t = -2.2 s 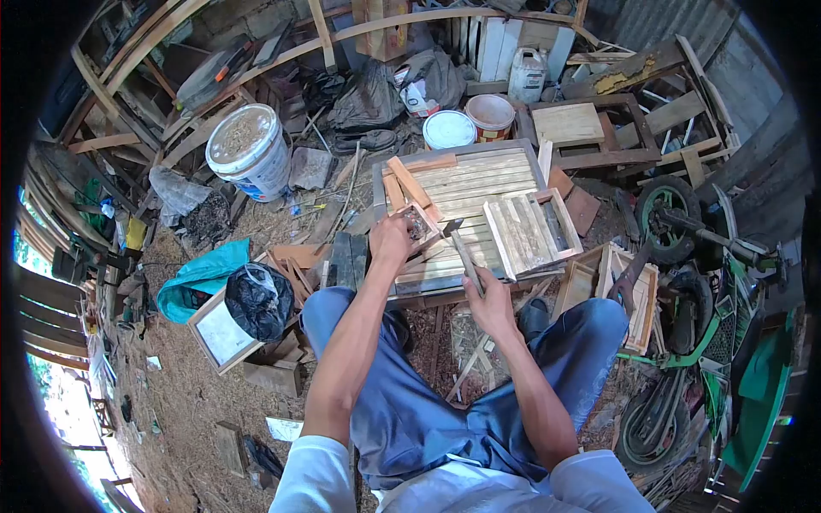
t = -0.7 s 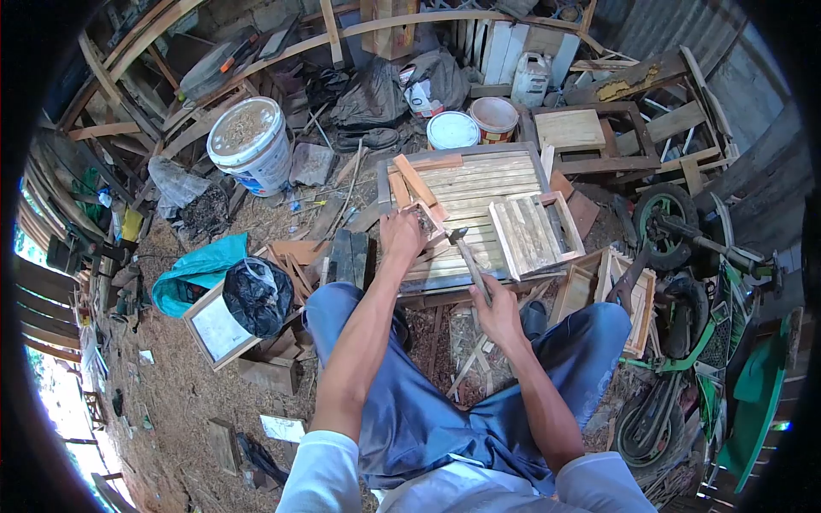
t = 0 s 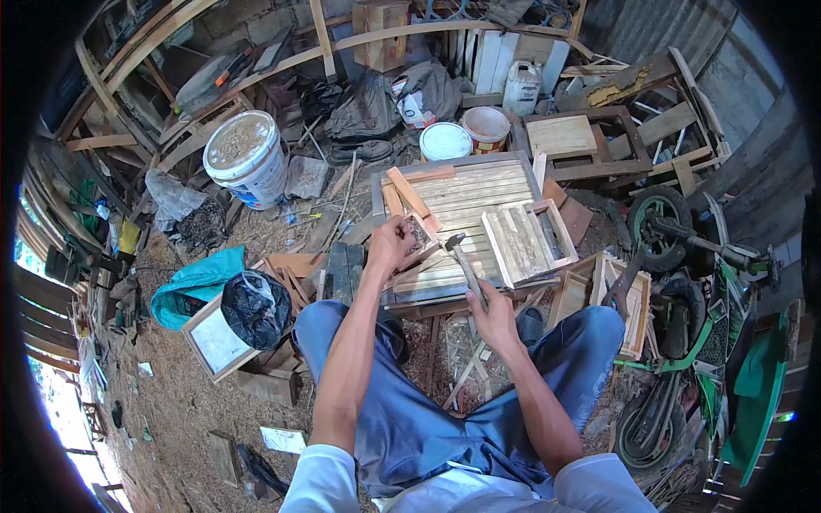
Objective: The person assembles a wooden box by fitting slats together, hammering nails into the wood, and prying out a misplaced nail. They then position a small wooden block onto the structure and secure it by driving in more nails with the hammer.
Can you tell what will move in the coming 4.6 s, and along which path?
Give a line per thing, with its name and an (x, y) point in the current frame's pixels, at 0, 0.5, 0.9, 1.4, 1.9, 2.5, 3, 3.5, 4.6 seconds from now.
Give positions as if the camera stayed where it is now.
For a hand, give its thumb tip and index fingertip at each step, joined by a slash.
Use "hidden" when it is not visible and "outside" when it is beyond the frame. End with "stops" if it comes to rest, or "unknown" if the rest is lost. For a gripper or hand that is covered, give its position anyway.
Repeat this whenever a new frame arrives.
claw hammer with wooden handle: (466, 265) (464, 267) (485, 255) (487, 259) (475, 293) (473, 300) (478, 294) (476, 292) (494, 287)
small metal nail: hidden (415, 231) (464, 270) (466, 282) (451, 283) (452, 288) stops
left hand: (410, 236)/(404, 234) (410, 233)/(412, 224) (459, 268)/(460, 262) (461, 290)/(462, 283) (449, 288)/(447, 282) (452, 290)/(450, 287) stops
right hand: (470, 293)/(476, 281) (468, 292)/(474, 280) (473, 283)/(480, 277) (474, 288)/(482, 279) (478, 319)/(482, 310) (482, 323)/(487, 316) (482, 323)/(490, 319) (480, 322)/(489, 318) (493, 311)/(499, 305)

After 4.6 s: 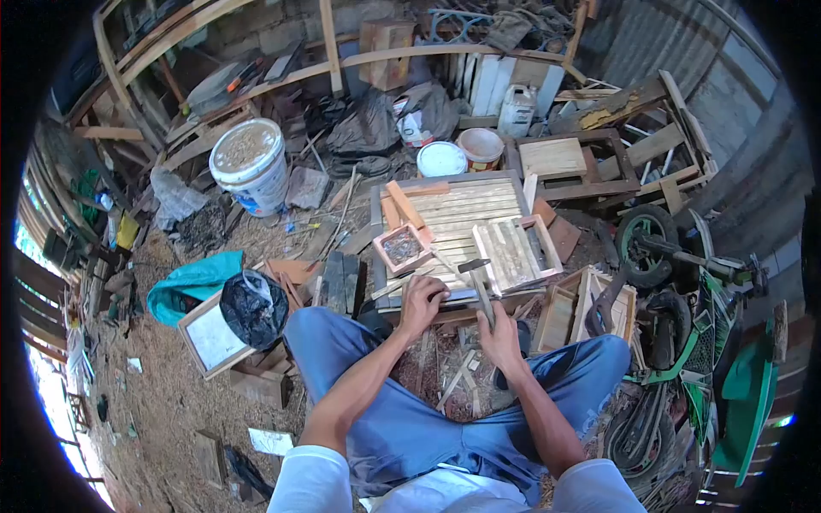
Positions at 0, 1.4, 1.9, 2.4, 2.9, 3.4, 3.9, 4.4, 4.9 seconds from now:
claw hammer with wooden handle: (482, 291) (564, 278) (557, 288) stops
small metal nail: (448, 294) (530, 284) (537, 269) (540, 273) stops
left hand: (446, 294)/(444, 291) (525, 288)/(526, 283) (534, 268)/(534, 265) (538, 272)/(537, 268) stops
right hand: (481, 313)/(486, 308) (553, 296)/(553, 292) (554, 307)/(554, 311) stops

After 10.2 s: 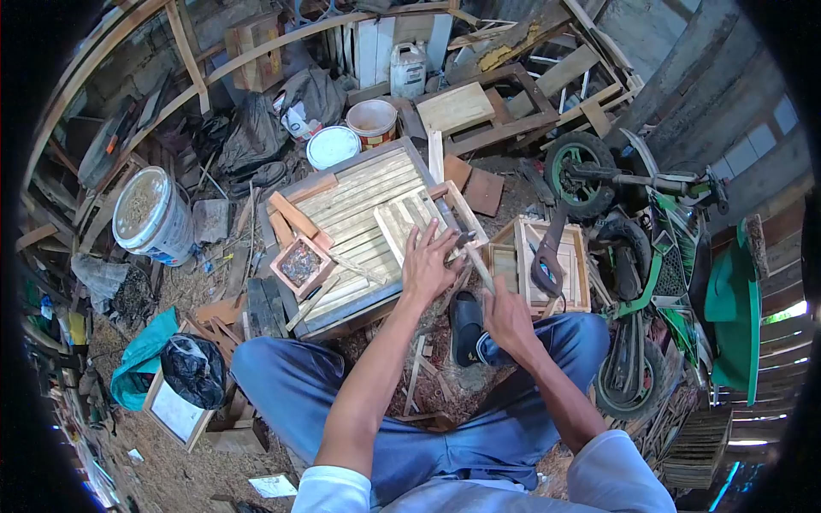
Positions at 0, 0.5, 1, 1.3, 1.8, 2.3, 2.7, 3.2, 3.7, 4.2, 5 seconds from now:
claw hammer with wooden handle: (477, 262) (474, 265) (482, 260) (485, 256) (480, 264) (482, 253) (477, 260) (481, 246) (476, 261) (479, 248) (474, 250)

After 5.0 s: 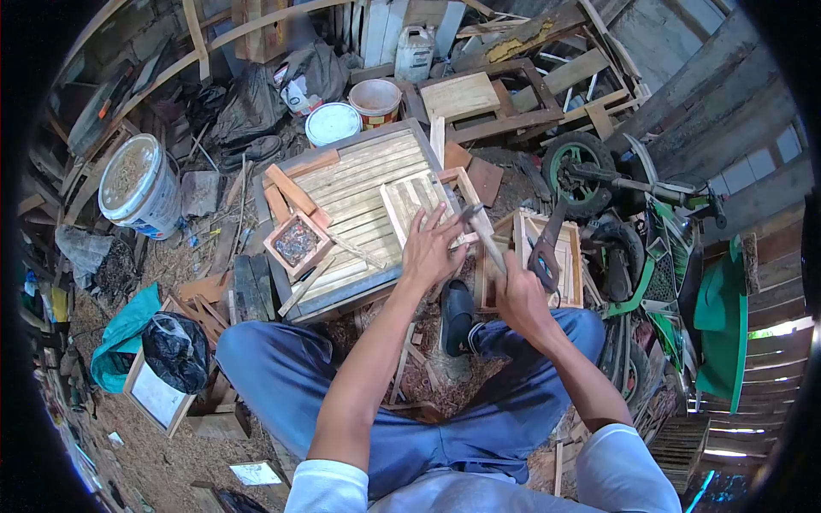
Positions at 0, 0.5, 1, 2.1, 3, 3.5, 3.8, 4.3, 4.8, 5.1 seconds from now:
claw hammer with wooden handle: (485, 239) (483, 250) (482, 250) (494, 243) (496, 245) (487, 246) (486, 249) (481, 256) (489, 240) (483, 246)

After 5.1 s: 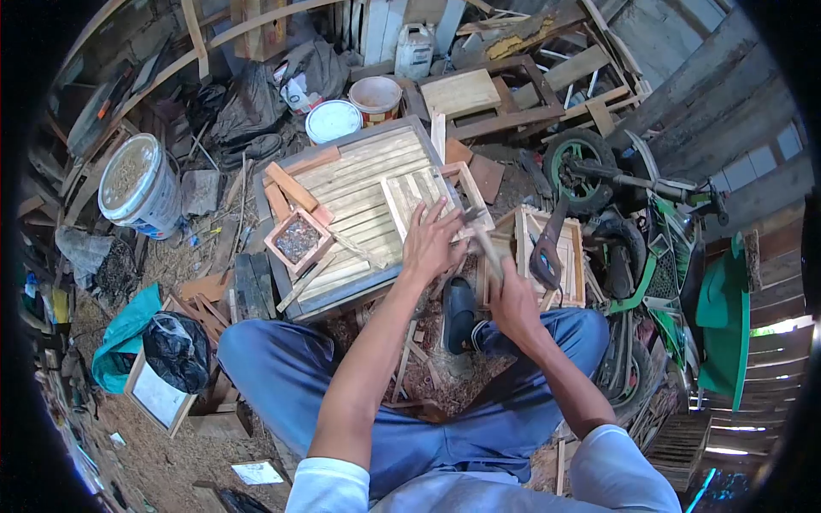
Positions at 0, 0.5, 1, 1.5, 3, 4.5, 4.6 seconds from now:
left hand: (463, 243)/(462, 221) (464, 242)/(463, 220) (464, 242)/(463, 219) (465, 242)/(462, 218) (463, 241)/(462, 218) (464, 240)/(455, 198) (462, 240)/(453, 198)

